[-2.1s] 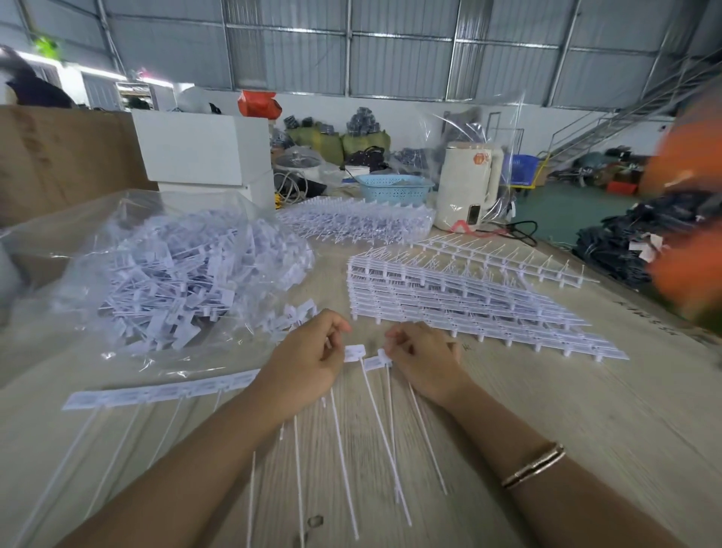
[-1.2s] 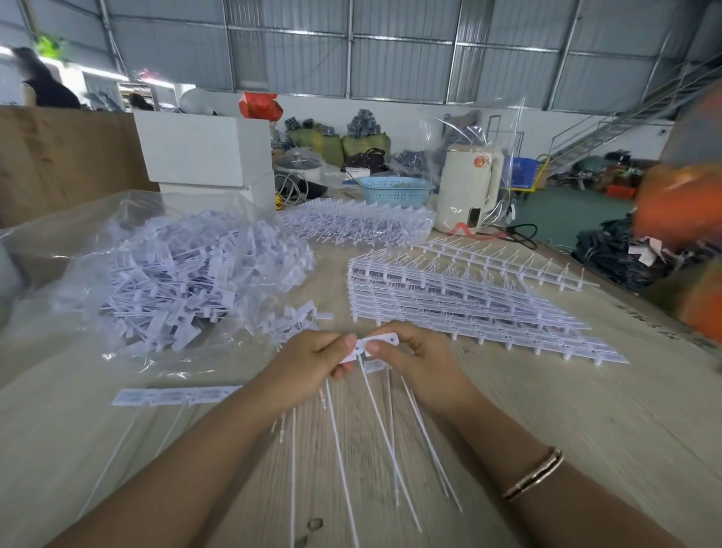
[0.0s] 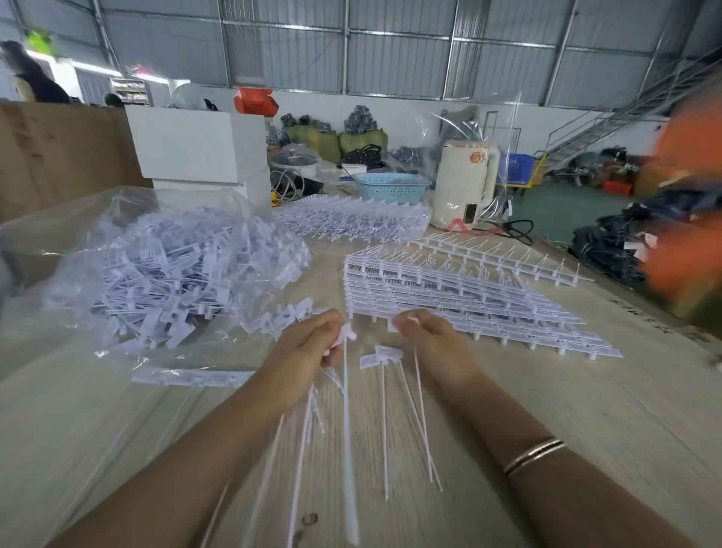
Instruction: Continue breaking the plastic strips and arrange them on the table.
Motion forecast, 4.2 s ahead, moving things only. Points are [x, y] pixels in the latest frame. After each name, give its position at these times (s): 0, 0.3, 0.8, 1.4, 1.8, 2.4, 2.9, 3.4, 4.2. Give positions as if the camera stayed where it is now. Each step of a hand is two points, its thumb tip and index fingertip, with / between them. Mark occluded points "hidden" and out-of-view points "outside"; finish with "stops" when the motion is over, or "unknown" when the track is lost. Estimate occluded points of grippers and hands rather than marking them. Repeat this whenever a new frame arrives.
white plastic tie strip: [237, 380] [241, 370] [266, 360] [253, 367] [253, 375] [257, 366] [258, 358] [345, 332] [342, 345]
left hand: [342, 322]/[345, 354] [336, 340]/[342, 349] [370, 338]/[374, 329] [347, 319]/[353, 349] [358, 311]/[379, 332] [336, 335]/[358, 321] [357, 337]/[351, 350] [355, 307]/[364, 337] [345, 343]/[360, 320]
right hand: [394, 320]/[391, 333] [385, 340]/[380, 327] [370, 327]/[378, 356] [361, 334]/[359, 329] [371, 320]/[366, 330] [388, 337]/[382, 329] [368, 334]/[371, 350] [373, 311]/[367, 313] [380, 311]/[373, 322]

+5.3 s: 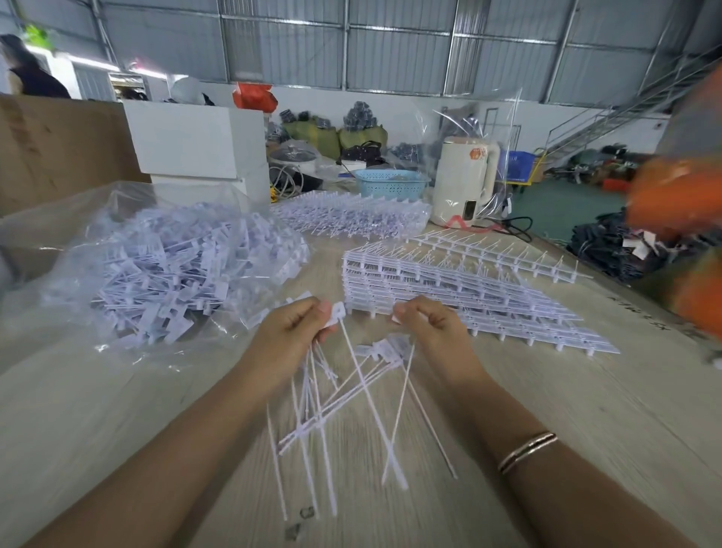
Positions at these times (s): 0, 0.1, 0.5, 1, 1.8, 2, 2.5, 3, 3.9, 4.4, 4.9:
white plastic tie strip: [334, 314] [337, 319] [348, 345] [354, 344] [355, 329] [338, 325] [348, 337] [356, 322] [361, 321] stops
left hand: [326, 299]/[336, 332] [329, 311]/[336, 336] [344, 340]/[357, 311] [348, 333]/[334, 348] [356, 308]/[351, 352] [339, 302]/[335, 347] [347, 345]/[359, 305] [347, 322]/[348, 333] [357, 310]/[375, 318] [363, 308]/[383, 327] [362, 312]/[381, 320]
right hand: [393, 302]/[388, 318] [389, 313]/[390, 332] [381, 311]/[372, 316] [353, 335]/[359, 346] [369, 317]/[356, 325] [400, 303]/[388, 306] [374, 314]/[364, 316] [377, 310]/[373, 338] [377, 308]/[366, 312] [381, 301]/[363, 317] [382, 301]/[370, 307]

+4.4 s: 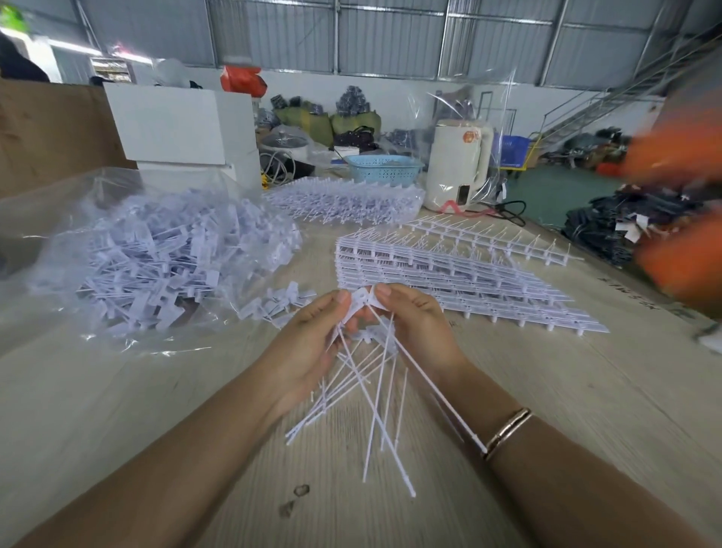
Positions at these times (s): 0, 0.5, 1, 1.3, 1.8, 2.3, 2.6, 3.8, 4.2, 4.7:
white plastic tie strip: [357, 302] [355, 303] [341, 326] [354, 333] [350, 315] [352, 297] hidden hidden hidden hidden
bunch of loose white plastic ties: [369, 362] [369, 362] [369, 362] [369, 362] [369, 362] [369, 362] [369, 362] [338, 274] [305, 328] [284, 310]
left hand: [352, 293]/[372, 312] [352, 297]/[371, 305] [326, 321]/[350, 334] [345, 320]/[358, 298] [341, 300]/[351, 335] [361, 290]/[344, 322] [397, 290]/[363, 289] [340, 273]/[329, 281] [322, 310]/[279, 313] [290, 323]/[265, 300]
right hand: [370, 285]/[353, 302] [372, 286]/[360, 292] [383, 312]/[379, 305] [345, 313]/[359, 343] [356, 305]/[352, 317] [384, 296]/[386, 309] [410, 280]/[409, 269] [443, 271]/[417, 287] [426, 282]/[405, 303] [391, 318]/[377, 339]

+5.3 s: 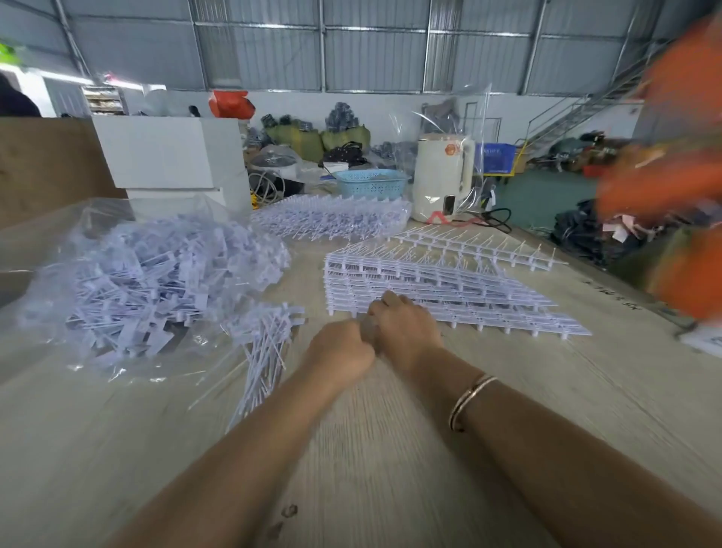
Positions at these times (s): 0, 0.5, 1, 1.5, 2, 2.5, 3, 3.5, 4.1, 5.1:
white plastic tie strip: [451, 320] [452, 318] [398, 317] [387, 356] [255, 333] [182, 380] [199, 379] [219, 381] [201, 383] [214, 377]
left hand: [358, 343]/[362, 345] [380, 314]/[390, 310] [359, 303]/[370, 302] [300, 258]/[323, 258] [315, 291]/[312, 306] [334, 329]/[320, 348] [334, 322]/[321, 348] [330, 311]/[323, 342] [320, 321]/[328, 342] [327, 334]/[310, 363]
right hand: [375, 319]/[371, 308] [381, 307]/[379, 300] [374, 305]/[369, 308] [401, 300]/[387, 299] [420, 255]/[410, 270] [350, 328]/[359, 342] [341, 340]/[333, 335] [347, 323]/[339, 318] [348, 322]/[347, 327] [348, 330]/[349, 351]

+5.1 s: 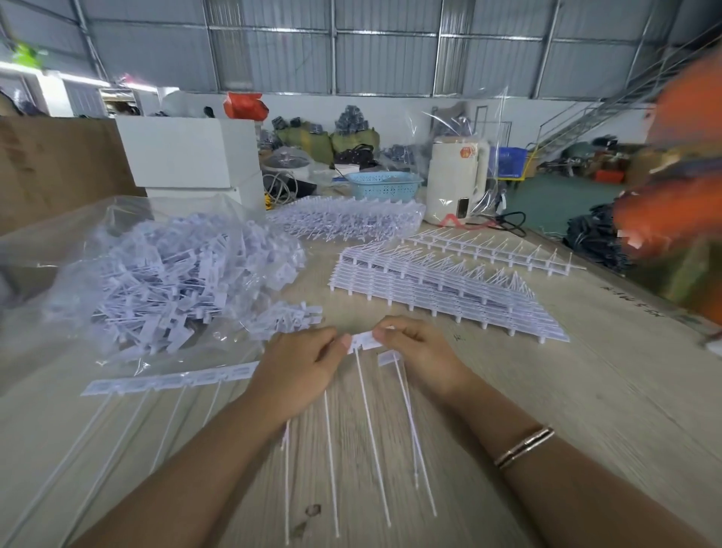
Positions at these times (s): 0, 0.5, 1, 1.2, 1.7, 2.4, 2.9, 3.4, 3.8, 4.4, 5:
white plastic tie strip: [235, 373] [238, 375] [245, 377] [249, 376] [254, 376] [251, 370] [247, 364] [251, 366] [260, 364] [250, 361] [254, 374]
left hand: [346, 334]/[328, 362] [348, 326]/[345, 361] [350, 307]/[372, 327] [349, 305]/[374, 319] [350, 307]/[376, 318] [343, 334]/[356, 324] [348, 330]/[342, 352] [344, 313]/[349, 341] [350, 306]/[354, 336] [351, 324]/[339, 355] [342, 299]/[356, 325]
right hand: [368, 330]/[368, 351] [361, 337]/[353, 343] [374, 313]/[356, 321] [378, 311]/[361, 321] [377, 310]/[360, 310] [392, 341]/[386, 329] [375, 326]/[375, 343] [369, 318]/[358, 317] [375, 312]/[367, 313] [362, 339]/[367, 346] [379, 301]/[371, 306]

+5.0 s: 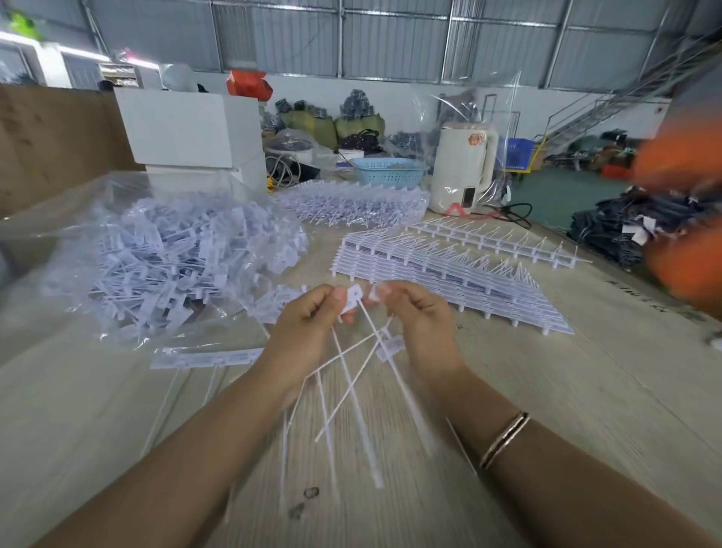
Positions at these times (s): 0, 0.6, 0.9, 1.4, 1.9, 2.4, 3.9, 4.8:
white plastic tie strip: [248, 357] [229, 342] [228, 338] [206, 353] [252, 346] [223, 360] [248, 347] [349, 311]
left hand: [340, 284]/[354, 311] [315, 304]/[330, 316] [308, 302]/[319, 308] [320, 309]/[334, 312] [354, 328]/[355, 314] [343, 316]/[332, 344] [333, 322]/[344, 301] [340, 295]/[340, 325]
right hand: [379, 287]/[370, 292] [363, 333]/[354, 318] [355, 348]/[345, 341] [398, 300]/[382, 291] [350, 320]/[351, 338] [361, 322]/[353, 320] [385, 311]/[377, 298] [368, 305]/[362, 307]

